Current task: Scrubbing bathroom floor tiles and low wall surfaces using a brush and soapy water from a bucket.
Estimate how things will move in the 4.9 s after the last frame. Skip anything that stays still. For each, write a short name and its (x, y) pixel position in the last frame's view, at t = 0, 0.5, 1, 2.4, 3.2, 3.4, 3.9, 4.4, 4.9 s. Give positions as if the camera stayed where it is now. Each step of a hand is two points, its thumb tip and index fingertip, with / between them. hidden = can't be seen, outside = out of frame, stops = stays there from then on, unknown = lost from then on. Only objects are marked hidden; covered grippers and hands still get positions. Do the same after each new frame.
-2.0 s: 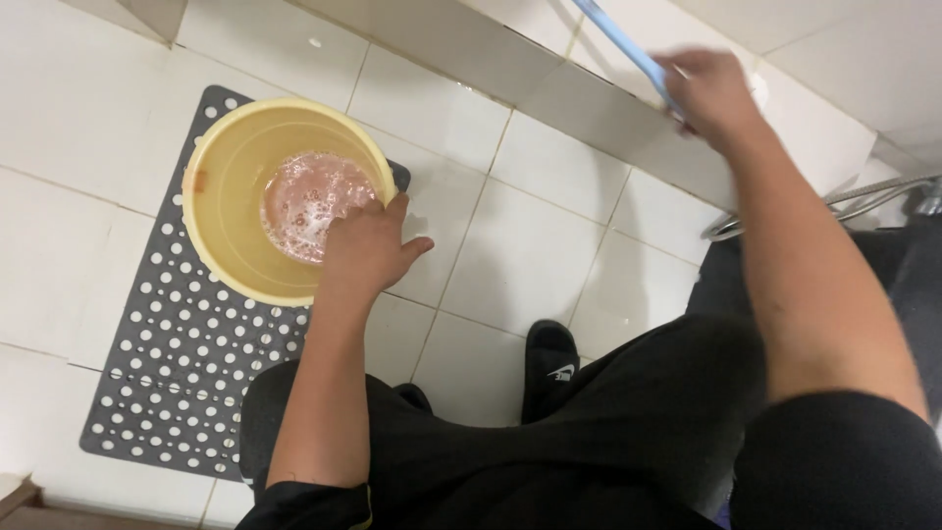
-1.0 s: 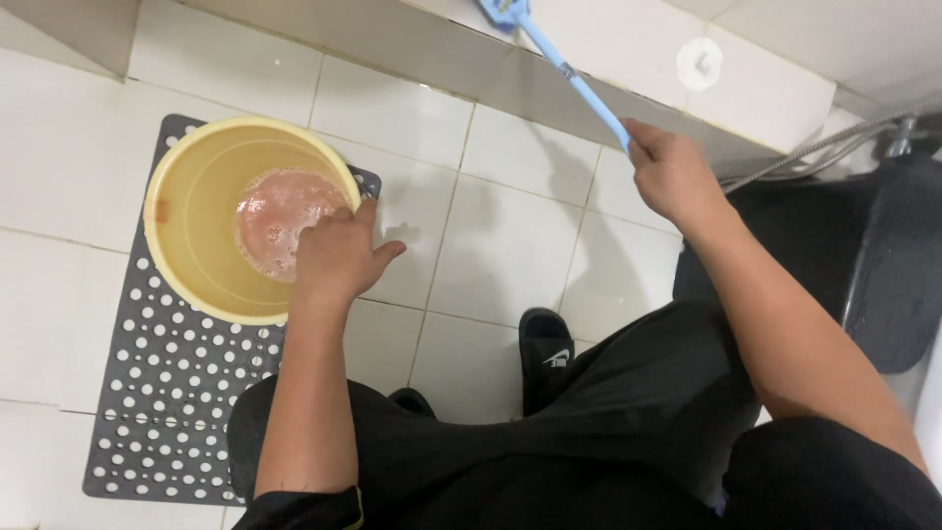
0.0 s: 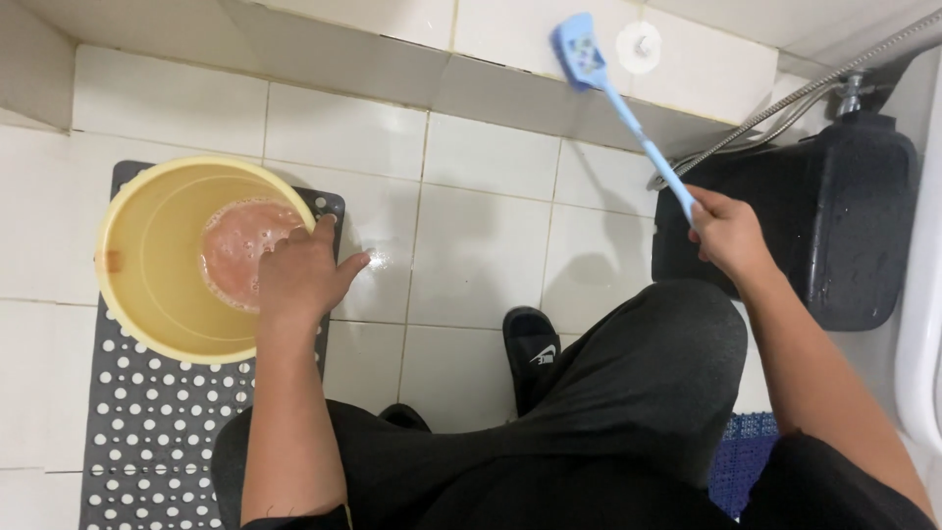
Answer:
blue long-handled scrub brush: (633, 124) (643, 116) (671, 117) (736, 138) (746, 151) (704, 119) (575, 97) (609, 100) (654, 43)
right hand: (692, 207)/(684, 191) (695, 203)/(688, 186) (714, 204)/(709, 188) (714, 173)/(692, 173) (697, 174)/(685, 168) (683, 148)/(665, 148) (556, 151)/(541, 154) (586, 147)/(570, 143) (624, 38)/(604, 37)

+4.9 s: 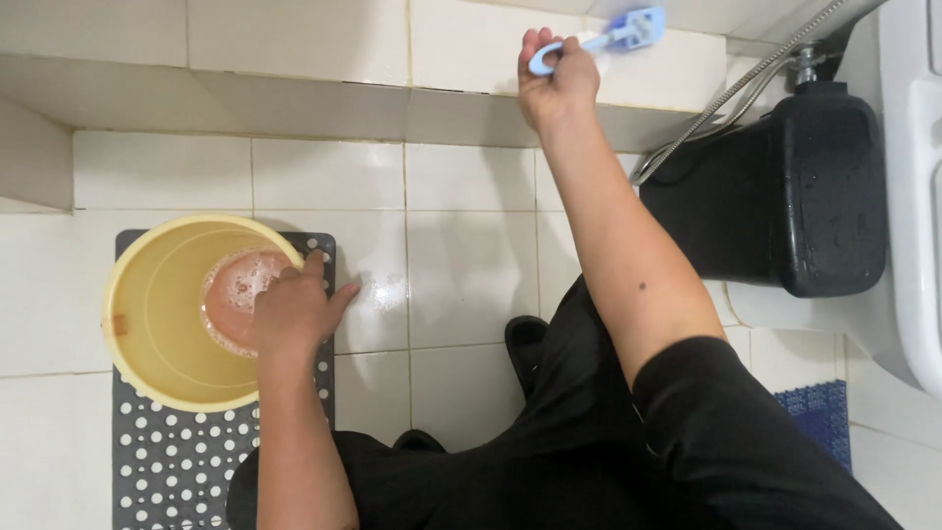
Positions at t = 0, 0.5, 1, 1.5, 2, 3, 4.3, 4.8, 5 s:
blue long-handled scrub brush: (595, 44) (607, 52) (523, 78) (410, 104) (439, 65) (302, 173) (277, 282) (363, 2) (322, 8)
yellow plastic bucket: (210, 312) (210, 312) (210, 312) (210, 312) (210, 312) (174, 321) (98, 353) stops
left hand: (356, 288)/(315, 252) (355, 287)/(313, 250) (357, 285)/(315, 247) (356, 282)/(312, 247) (352, 285)/(308, 254) (381, 292)/(345, 284) (279, 363)/(241, 369) (306, 342)/(262, 315) (309, 350)/(258, 308)
right hand: (566, 42)/(546, 45) (570, 49)/(545, 50) (491, 95)/(473, 111) (417, 154)/(413, 169) (488, 116)/(475, 119) (432, 206)/(407, 168) (341, 237)/(318, 240) (458, 38)/(446, 2) (372, 26)/outside

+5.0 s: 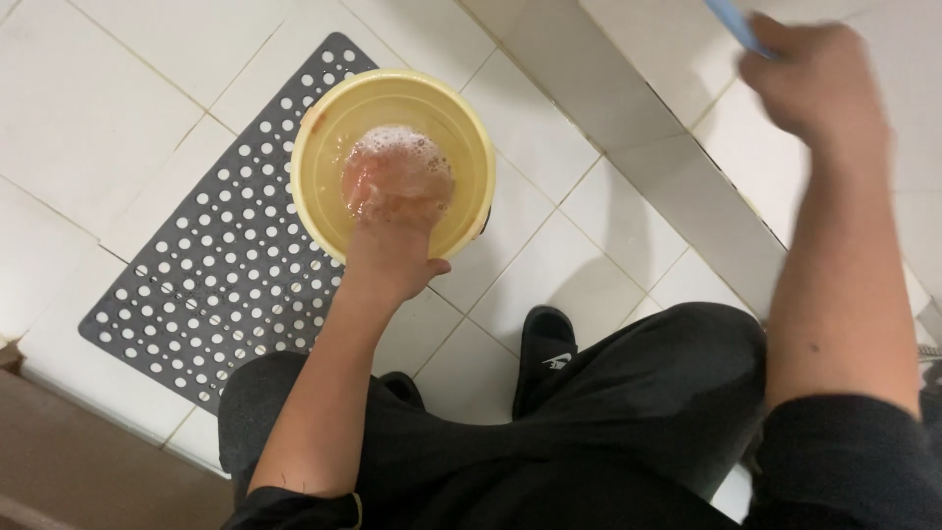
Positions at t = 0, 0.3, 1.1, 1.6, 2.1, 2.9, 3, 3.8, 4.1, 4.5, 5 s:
blue long-handled scrub brush: (721, 10) hidden hidden hidden hidden hidden hidden (635, 7) (685, 22) (681, 25) (618, 74)
left hand: (449, 266)/(437, 199) (455, 260)/(433, 210) (455, 263)/(416, 212) (451, 247)/(416, 207) (451, 250)/(416, 212) (458, 249)/(425, 213) (458, 248)/(426, 213) (463, 244)/(432, 210) stops

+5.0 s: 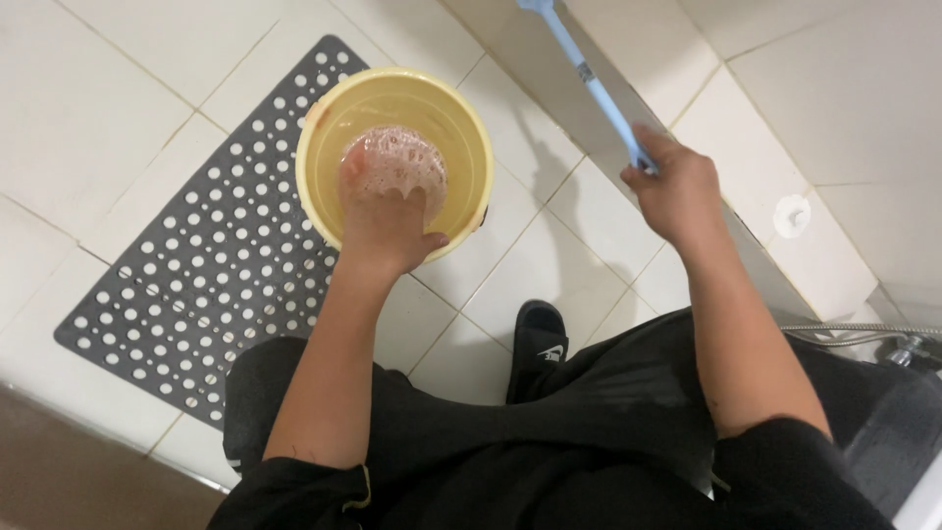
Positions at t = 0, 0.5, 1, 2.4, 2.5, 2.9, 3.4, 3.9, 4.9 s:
blue long-handled scrub brush: (583, 69) (537, 73) (546, 39) (459, 191) (451, 188) (471, 198) (584, 74) (467, 36) (466, 26)
left hand: (445, 238)/(413, 202) (444, 240)/(410, 206) (441, 241)/(407, 208) (413, 254)/(375, 235) (417, 253)/(376, 234) (419, 248)/(400, 229) (428, 259)/(403, 225) (442, 257)/(412, 224) (450, 251)/(414, 223)
right hand: (625, 174)/(639, 125) (595, 143)/(588, 116) (609, 116)/(598, 79) (530, 222)/(506, 206) (519, 223)/(498, 205) (557, 234)/(538, 206) (634, 145)/(635, 105) (469, 51)/(475, 40) (485, 60)/(482, 32)

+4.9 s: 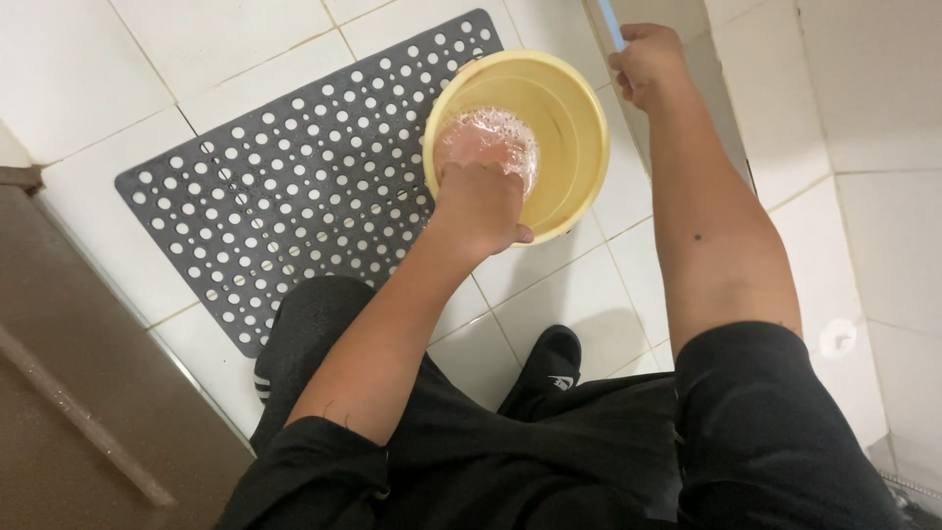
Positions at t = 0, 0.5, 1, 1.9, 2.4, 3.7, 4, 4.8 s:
blue long-handled scrub brush: (606, 15) (751, 55) (750, 116) (749, 250) (718, 184) (750, 245) (743, 266) (742, 242)
yellow plastic bucket: (517, 147) (517, 147) (517, 147) (494, 119) (517, 138) (623, 196) stops
left hand: (527, 238)/(499, 198) (526, 239)/(500, 200) (530, 237)/(511, 188) (572, 218)/(571, 136) (575, 273)/(557, 209) (549, 295)/(536, 252) (550, 297)/(537, 252) (569, 280)/(562, 237)
right hand: (613, 56)/(617, 26) (751, 109)/(748, 87) (772, 201)/(785, 207) (763, 333)/(776, 344) (727, 272)/(728, 262) (774, 336)/(787, 316) (773, 347)/(782, 321) (780, 324)/(786, 288)

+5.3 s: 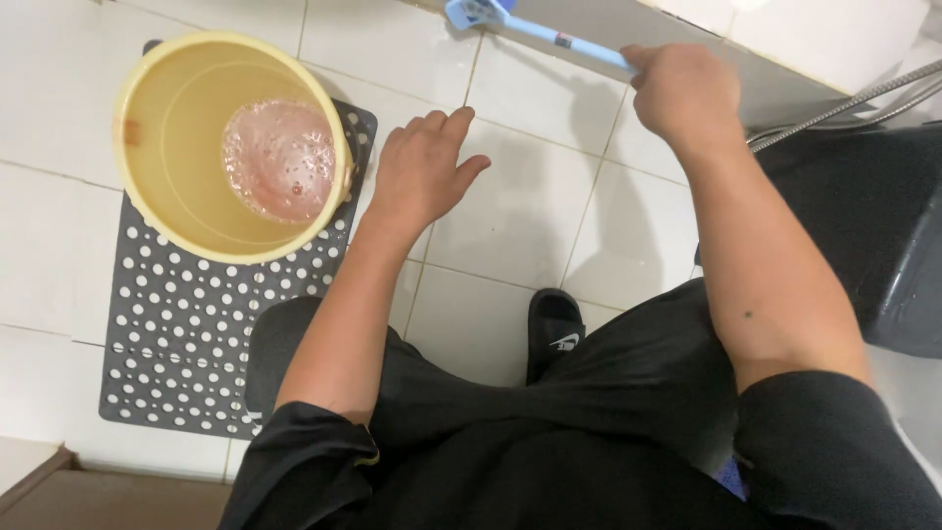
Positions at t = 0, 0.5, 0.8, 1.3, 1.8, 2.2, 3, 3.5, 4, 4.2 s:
blue long-handled scrub brush: (556, 38) (572, 30) (535, 55) (524, 30) (597, 69) (574, 61) (592, 62) (566, 23) (562, 15) outside
left hand: (483, 163)/(464, 119) (464, 156)/(440, 91) (465, 154)/(440, 89) (463, 146)/(437, 81) (437, 139)/(401, 74) (444, 140)/(406, 76) (443, 144)/(410, 79) (440, 148)/(409, 85) stops
right hand: (660, 81)/(640, 51) (663, 98)/(644, 66) (627, 96)/(600, 63) (600, 92)/(588, 78) (665, 109)/(670, 102) (642, 95)/(646, 88) (653, 90)/(656, 91) (648, 58)/(648, 44) (647, 43)/(652, 30) (575, 29)/(578, 12)

